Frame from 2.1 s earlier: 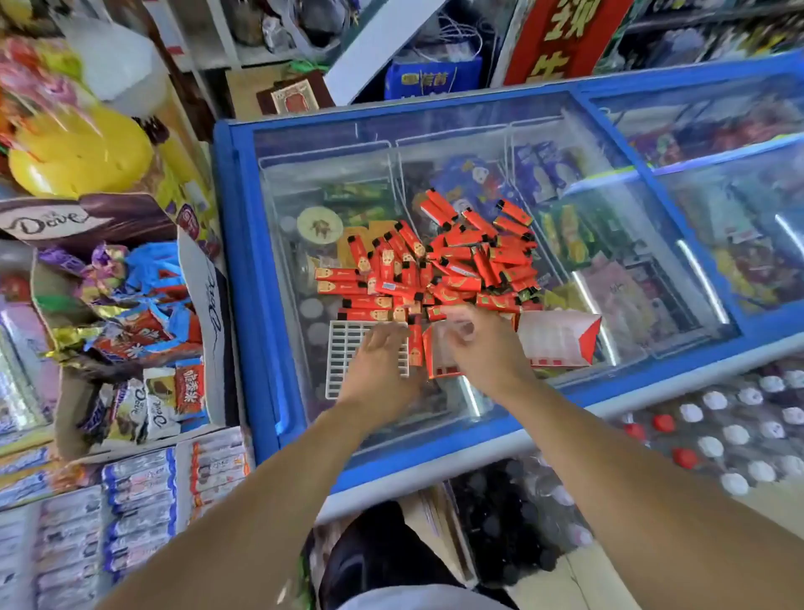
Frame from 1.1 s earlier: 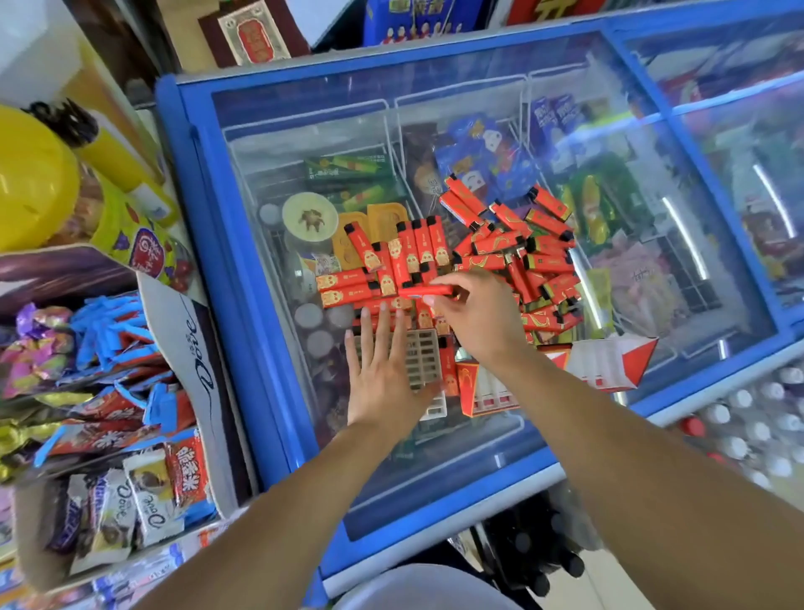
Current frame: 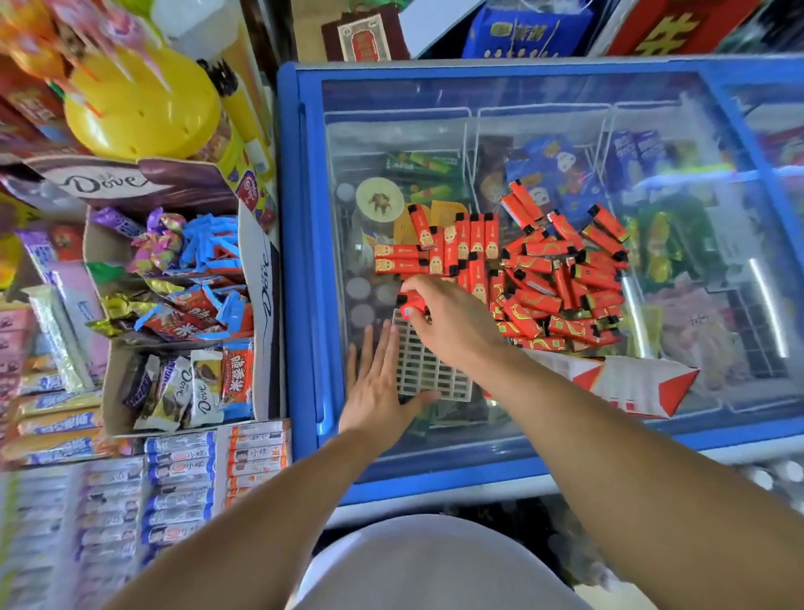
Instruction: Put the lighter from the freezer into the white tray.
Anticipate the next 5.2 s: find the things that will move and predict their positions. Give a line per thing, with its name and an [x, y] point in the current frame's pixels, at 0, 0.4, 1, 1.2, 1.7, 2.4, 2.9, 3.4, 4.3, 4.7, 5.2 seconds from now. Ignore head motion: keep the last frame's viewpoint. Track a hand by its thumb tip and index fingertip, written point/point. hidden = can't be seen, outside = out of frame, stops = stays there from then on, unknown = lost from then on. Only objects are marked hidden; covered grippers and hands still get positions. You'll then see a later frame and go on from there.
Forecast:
red lighter: [412, 302] [412, 307] [408, 310] [407, 318] stops
red lighter: hidden hidden hidden hidden [418, 284] [412, 302] [412, 313] [413, 315] stops
red lighter: hidden hidden hidden hidden [421, 303] hidden hidden hidden [418, 292] [424, 303] [427, 322]
left hand: [441, 385]/[389, 321] [440, 394]/[393, 323] [426, 395]/[395, 323] stops
right hand: [409, 304]/[406, 291] [404, 311]/[407, 297] [396, 319]/[409, 299] [424, 318]/[412, 301] [435, 288]/[433, 272] [415, 309]/[411, 293] [427, 318]/[401, 292] [425, 344]/[388, 279] [431, 303]/[417, 286] [426, 316]/[426, 299] [472, 285]/[477, 260]

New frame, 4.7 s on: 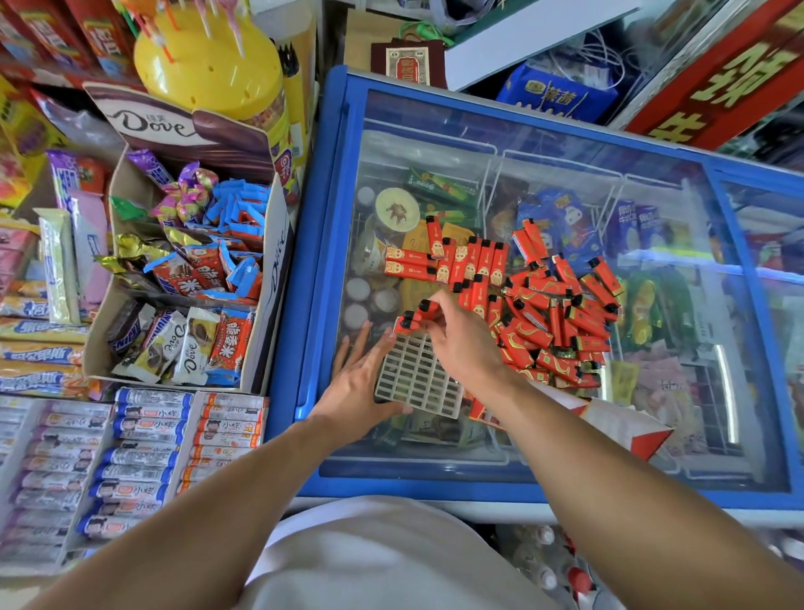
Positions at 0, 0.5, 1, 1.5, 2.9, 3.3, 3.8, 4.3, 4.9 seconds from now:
red lighter: [426, 311] [425, 333] stops
red lighter: hidden [477, 292] [465, 312] [445, 341] hidden hidden hidden [432, 337] [432, 337]
red lighter: hidden hidden hidden [473, 309] [463, 296] [462, 320] [445, 338] stops
red lighter: hidden hidden hidden hidden hidden hidden [488, 309] [481, 317] [451, 327]
left hand: [412, 404]/[392, 327] [412, 403]/[392, 327] [413, 405]/[393, 326] [404, 417]/[392, 331] [413, 386]/[434, 313] [410, 415]/[388, 339] [412, 445]/[402, 363] [407, 449]/[402, 364] [404, 450]/[402, 365]
right hand: [425, 323]/[429, 307] [474, 305]/[482, 282] [467, 308]/[472, 290] [433, 347]/[443, 327] [456, 301]/[472, 308] [453, 321]/[461, 316] [436, 342]/[443, 328] [472, 316]/[491, 319] [456, 336]/[449, 319]

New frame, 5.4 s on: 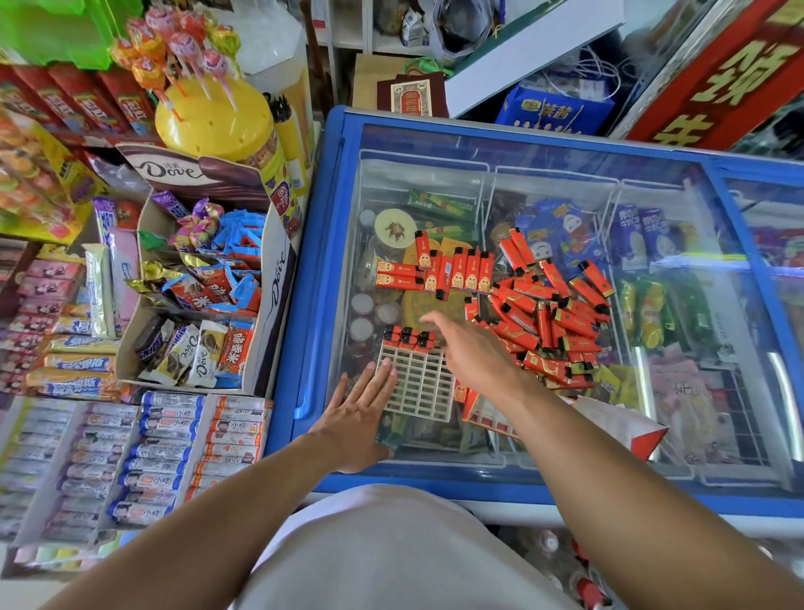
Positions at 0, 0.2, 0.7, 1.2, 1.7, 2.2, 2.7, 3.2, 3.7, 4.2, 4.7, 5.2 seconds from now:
red lighter: [460, 391] [460, 391] [459, 384] [441, 329] [439, 340] stops
red lighter: hidden hidden hidden hidden hidden [460, 307] [493, 308] [533, 399] [485, 382] [475, 377] stops
red lighter: hidden hidden hidden hidden hidden hidden [487, 343] [487, 343] [487, 343] [487, 343] [487, 343] [473, 325]
left hand: [396, 448]/[392, 368] [396, 447]/[392, 368] [388, 443]/[389, 368] [390, 448]/[391, 369] [392, 449]/[392, 369] [393, 449]/[391, 369] [400, 434]/[394, 365] [447, 460]/[499, 423] [436, 456]/[481, 418] [427, 441]/[458, 404] [423, 448]/[466, 402] [427, 447]/[467, 404]
right hand: [453, 342]/[429, 319] [470, 353]/[475, 336] [452, 384]/[467, 345] [442, 329]/[438, 318] [471, 331]/[459, 309] [468, 320]/[470, 302] [503, 299]/[512, 289] [528, 411]/[542, 396] [484, 386]/[490, 373] [474, 379]/[480, 361] [494, 346]/[491, 325] [472, 336]/[470, 319]

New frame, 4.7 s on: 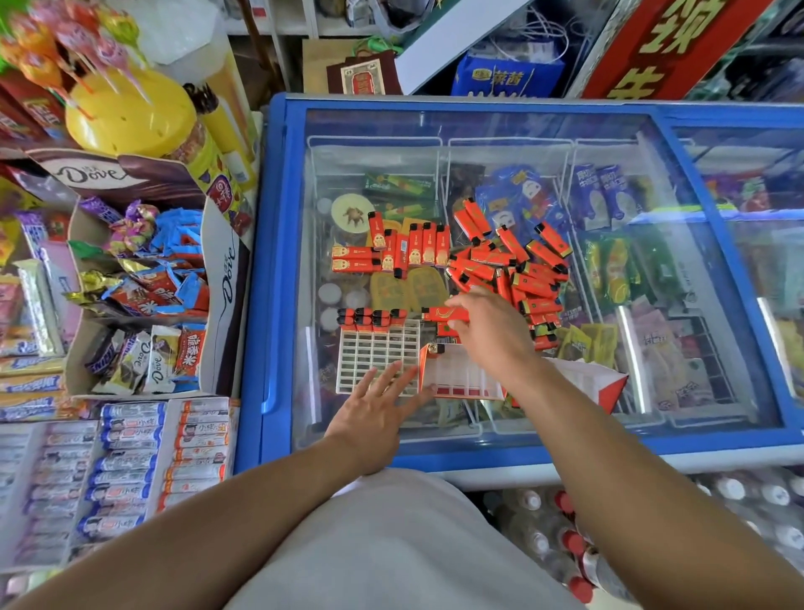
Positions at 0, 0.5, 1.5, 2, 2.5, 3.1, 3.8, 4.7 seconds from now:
red lighter: [443, 314] [432, 299] [448, 353] stops
red lighter: [457, 330] [457, 330] [457, 330] [457, 330] [437, 315] [471, 330] [477, 360] [472, 351]
left hand: [395, 426]/[431, 376] [398, 425]/[433, 378] [399, 440]/[430, 382] [398, 440]/[430, 381] [391, 437]/[430, 382] [397, 441]/[430, 382] stops
right hand: [452, 317]/[448, 297] [432, 310]/[429, 294] [446, 358]/[452, 338] [451, 326]/[450, 313] [432, 319]/[440, 305] [450, 340]/[475, 327] [463, 367]/[464, 356] [471, 356]/[475, 343]

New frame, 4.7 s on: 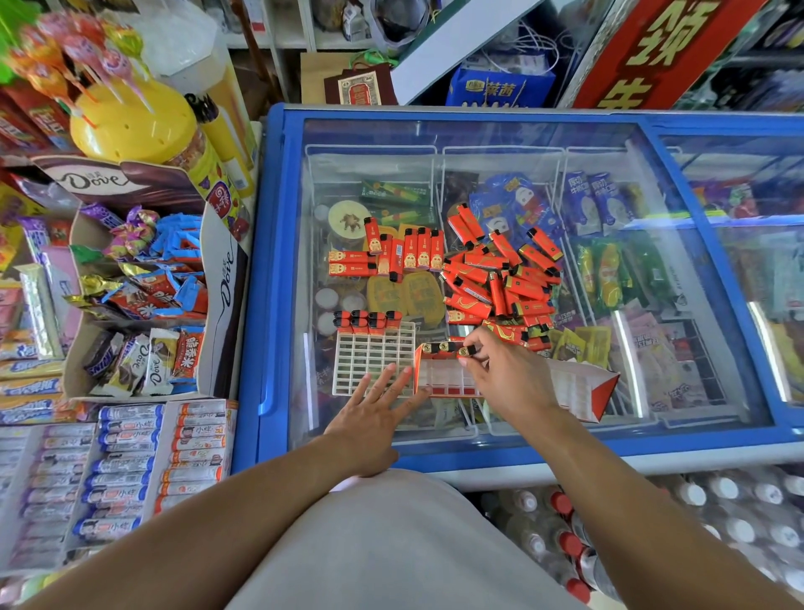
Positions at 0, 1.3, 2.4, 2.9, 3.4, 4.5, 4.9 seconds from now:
red lighter: [505, 332] [497, 331] [492, 341] [477, 345] [471, 339] stops
left hand: [398, 445]/[425, 383] [396, 444]/[426, 382] [396, 439]/[422, 378] [391, 435]/[412, 370] stops
right hand: [465, 356]/[469, 344] [513, 338]/[507, 334] [490, 351]/[493, 337] [467, 351]/[472, 340] [472, 343]/[474, 329] [523, 341]/[519, 329] [503, 322]/[516, 315]

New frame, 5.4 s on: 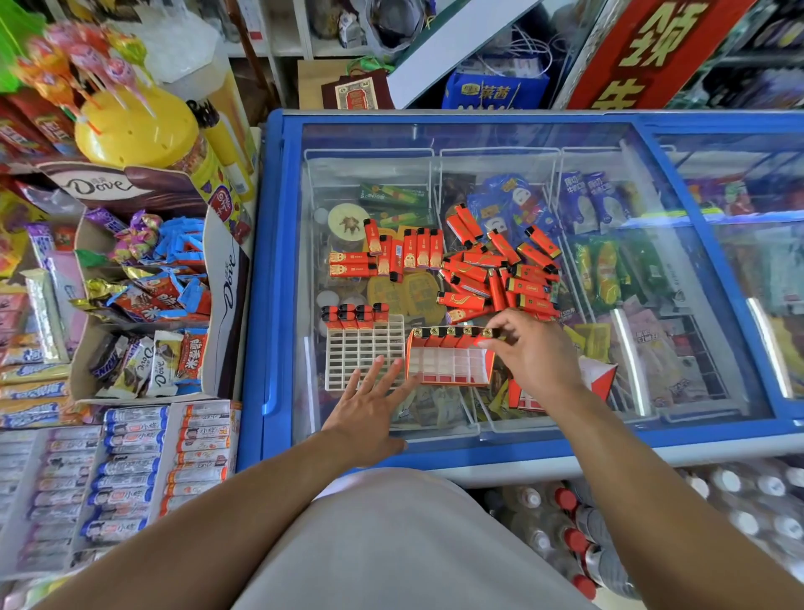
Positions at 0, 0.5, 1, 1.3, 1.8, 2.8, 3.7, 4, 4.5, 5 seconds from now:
red lighter: [396, 257] [396, 257] [396, 257] [396, 257] [396, 257] [390, 252] [403, 295] [391, 303] [387, 305] [380, 305]
left hand: [408, 440]/[418, 368] [408, 439]/[418, 368] [408, 440]/[418, 367] [410, 440]/[417, 367] [412, 439]/[418, 368] [373, 419]/[373, 353] [372, 414]/[374, 348] [375, 415]/[375, 347] [375, 416]/[375, 347] [371, 398]/[376, 355]
right hand: [479, 342]/[489, 328] [478, 344]/[484, 327] [489, 341]/[494, 331] [489, 342]/[495, 332] [486, 347]/[492, 329] [382, 275]/[399, 280] [399, 302]/[395, 294] [389, 311]/[391, 304] [383, 310]/[388, 304] [380, 294]/[385, 293]

